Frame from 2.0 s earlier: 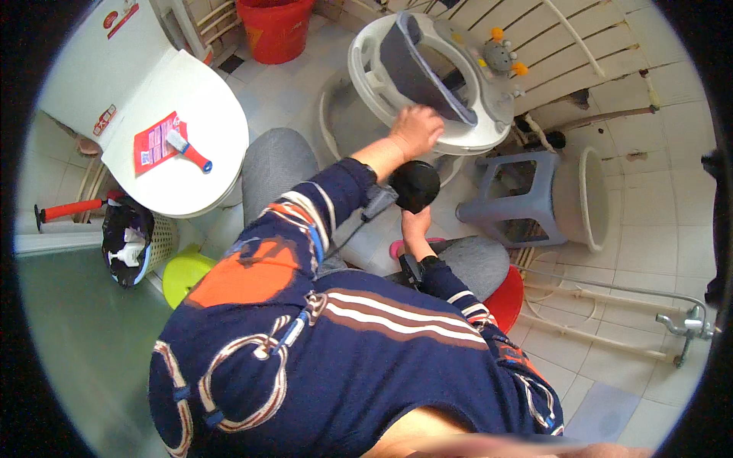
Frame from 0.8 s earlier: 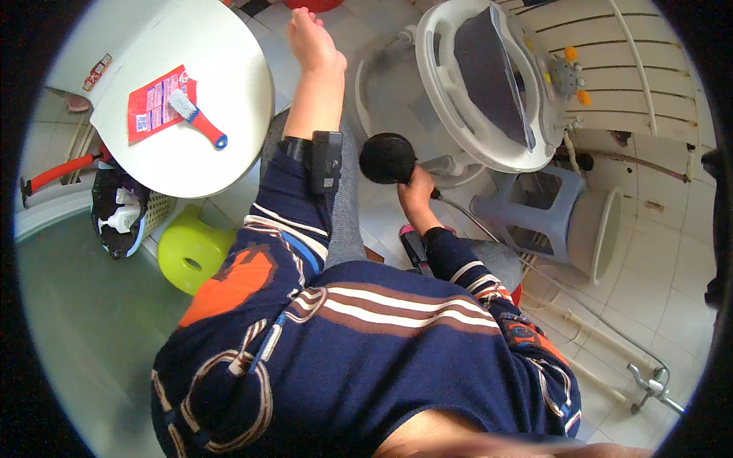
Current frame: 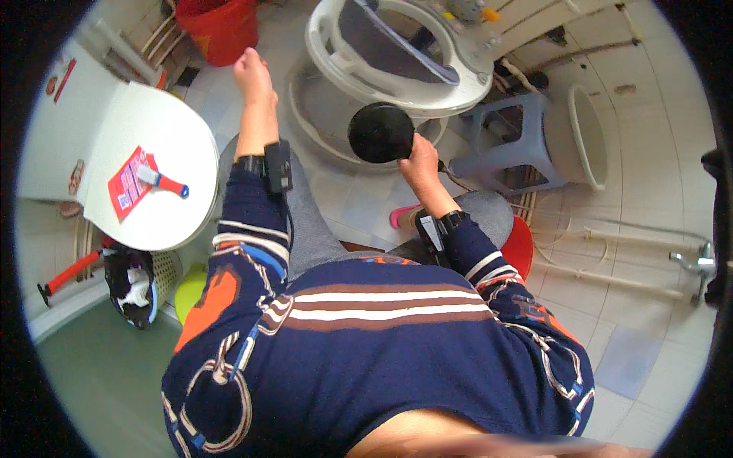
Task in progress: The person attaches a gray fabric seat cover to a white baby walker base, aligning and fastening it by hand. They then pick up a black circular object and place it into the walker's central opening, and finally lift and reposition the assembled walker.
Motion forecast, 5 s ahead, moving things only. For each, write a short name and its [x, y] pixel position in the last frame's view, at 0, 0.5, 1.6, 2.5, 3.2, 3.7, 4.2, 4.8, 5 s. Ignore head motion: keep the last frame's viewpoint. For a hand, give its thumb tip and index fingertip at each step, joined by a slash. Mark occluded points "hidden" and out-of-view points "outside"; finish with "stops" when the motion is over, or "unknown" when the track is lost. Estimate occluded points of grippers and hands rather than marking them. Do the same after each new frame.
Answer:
black handheld shower head: [383, 133] [389, 152] [543, 122] [577, 128] [588, 143] stops
white and gray baby walker with fabric seat: [395, 60] [395, 60] [395, 60] [395, 60] [395, 60] [395, 60] [402, 58] [385, 76] [382, 82]
left hand: [254, 46]/[266, 56] [378, 129]/[361, 121] [425, 115]/[434, 94] [418, 115]/[424, 94] [424, 114]/[430, 94] [353, 55]/[326, 30] [315, 52]/[313, 62] [316, 86]/[311, 99] [310, 94]/[304, 106]
right hand: [404, 152]/[407, 141] [413, 158]/[412, 147] [534, 146]/[539, 143] [571, 137]/[570, 136] [682, 243]/[699, 239] [600, 127]/[629, 123] [492, 99]/[477, 96] [494, 109]/[473, 110] [493, 112]/[475, 114]

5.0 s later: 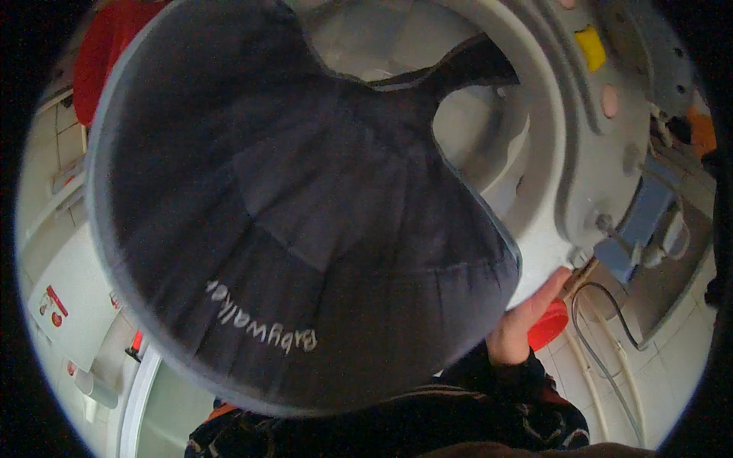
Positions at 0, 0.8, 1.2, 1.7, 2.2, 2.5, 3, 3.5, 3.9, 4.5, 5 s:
white and gray baby walker with fabric seat: [384, 160] [415, 128] [420, 115] [419, 131] [417, 122] [395, 131] [390, 151] [394, 171] [411, 168] [432, 180] [366, 216]
left hand: [267, 228]/[275, 211] [248, 228]/[252, 213] [250, 228]/[257, 214] [252, 230]/[255, 215] [256, 226]/[259, 216] [256, 224]/[258, 212] [268, 225]/[267, 215] [282, 234]/[280, 221] [270, 234]/[270, 214] [280, 260]/[282, 236] [197, 258]/[202, 242]
right hand: [564, 270]/[542, 236] [538, 282]/[537, 265] [427, 95]/[434, 83] [418, 96]/[425, 87] [424, 79]/[433, 61] [382, 107]/[402, 75] [477, 252]/[480, 220] [482, 255]/[485, 229] [475, 251]/[483, 231] [573, 216]/[583, 208] [500, 341]/[497, 308]

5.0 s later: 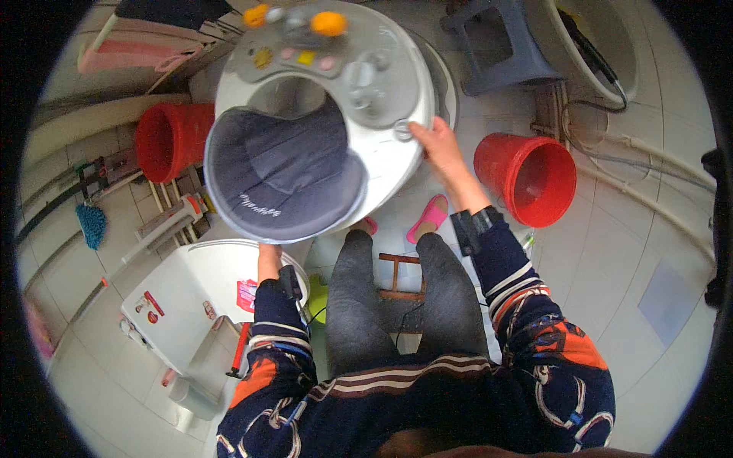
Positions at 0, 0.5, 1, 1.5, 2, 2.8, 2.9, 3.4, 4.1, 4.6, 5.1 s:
white and gray baby walker with fabric seat: [321, 120] [265, 135] [243, 147] [257, 142] [302, 156] [329, 184] [333, 181] [302, 175] [273, 172] [261, 190] [320, 163]
left hand: [260, 216]/[263, 212] [243, 189]/[204, 172] [228, 179]/[178, 170] [209, 182]/[169, 170] [230, 196]/[200, 183] [233, 208]/[191, 182] [226, 212]/[185, 186] [226, 206]/[180, 184] [209, 207]/[168, 185] [199, 185]/[238, 171] [223, 186]/[279, 184]
right hand: [409, 125]/[408, 119] [250, 207]/[258, 179] [373, 110]/[399, 93] [388, 99]/[389, 106] [432, 99]/[434, 91] [551, 148]/[541, 129] [563, 150]/[552, 128] [592, 143]/[575, 131] [638, 178]/[610, 162] [655, 265]/[616, 212] [674, 203]/[642, 182]

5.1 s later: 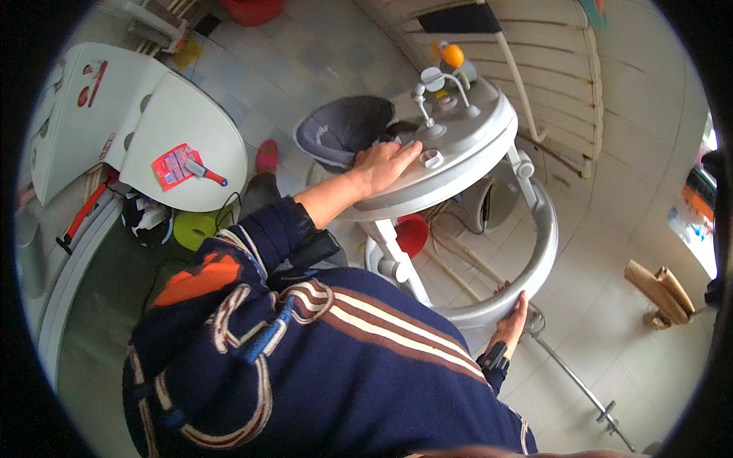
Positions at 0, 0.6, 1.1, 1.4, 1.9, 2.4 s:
white and gray baby walker with fabric seat: [429, 181] [423, 170] stops
left hand: [418, 146]/[403, 164] [423, 154]/[406, 157] [423, 158]/[408, 148] [425, 161]/[409, 149] [426, 164]/[404, 157] [419, 158]/[403, 156]

